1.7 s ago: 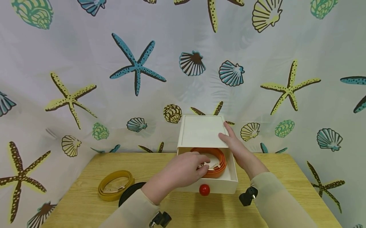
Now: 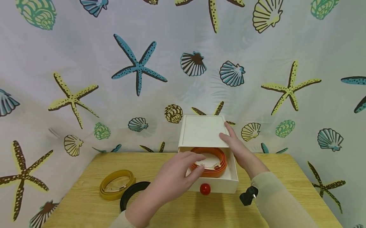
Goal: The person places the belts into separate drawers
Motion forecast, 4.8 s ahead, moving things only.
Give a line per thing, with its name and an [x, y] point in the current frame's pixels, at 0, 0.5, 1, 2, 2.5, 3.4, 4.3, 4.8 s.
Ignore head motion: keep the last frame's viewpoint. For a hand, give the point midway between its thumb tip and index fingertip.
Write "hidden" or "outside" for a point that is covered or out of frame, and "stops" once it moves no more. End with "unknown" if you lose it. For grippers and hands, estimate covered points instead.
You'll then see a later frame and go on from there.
left hand: [194, 159] [193, 162] [193, 172] [193, 185] [195, 189] [197, 187] [198, 184] [199, 182]

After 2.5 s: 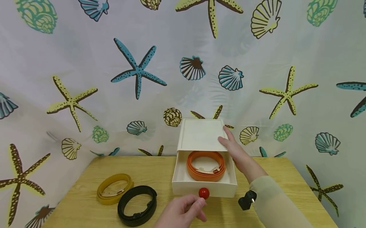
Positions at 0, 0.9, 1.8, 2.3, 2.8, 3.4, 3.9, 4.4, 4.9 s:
orange coiled belt: [206, 165] [206, 165] [206, 165] [206, 163] [206, 161] [205, 157] [204, 154] [202, 152] hidden
white drawer with red knob: [205, 182] [204, 182] [205, 181] [206, 179] [206, 175] [205, 169] [204, 165] [204, 162] [204, 159]
left hand: [194, 193] [196, 192] [197, 188] [198, 186] [198, 182] [197, 173] [197, 168] [196, 163] [196, 159]

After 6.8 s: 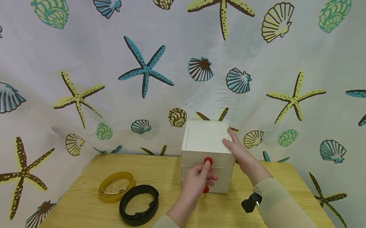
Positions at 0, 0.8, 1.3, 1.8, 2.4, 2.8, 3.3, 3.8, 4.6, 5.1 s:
white drawer with red knob: [216, 174] [216, 174] [216, 174] [216, 174] [205, 175] [206, 174] [210, 173] [209, 174] [209, 176] [209, 178]
left hand: [199, 160] [195, 170] [196, 173] [197, 172] [198, 170] [198, 170] [197, 169] [197, 169] [198, 170] [198, 176]

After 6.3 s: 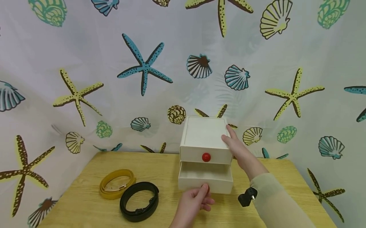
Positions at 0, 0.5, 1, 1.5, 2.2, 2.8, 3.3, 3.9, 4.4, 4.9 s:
left hand: [197, 182] [199, 185] [198, 187] [198, 191] [199, 195] [198, 196] [191, 198] [180, 197] [166, 197] [159, 194]

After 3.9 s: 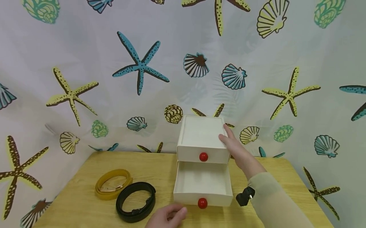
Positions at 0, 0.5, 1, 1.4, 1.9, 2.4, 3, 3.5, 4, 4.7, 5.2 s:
left hand: [177, 197] [163, 197] [156, 194] [149, 189] [145, 188] [143, 193] [142, 194] [141, 197] [142, 200] [143, 199] [142, 195]

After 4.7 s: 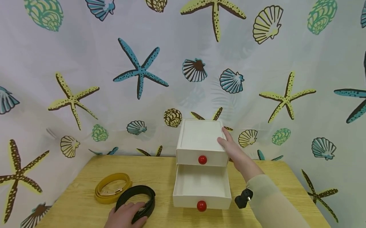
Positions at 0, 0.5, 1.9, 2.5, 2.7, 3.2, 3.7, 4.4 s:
black coiled belt: [136, 203] [136, 200] [137, 184] [144, 180] [147, 179] [156, 178] [169, 179] [185, 182]
left hand: [143, 202] [142, 199] [141, 183] [147, 180] [149, 180] [157, 180] [169, 182] [182, 185]

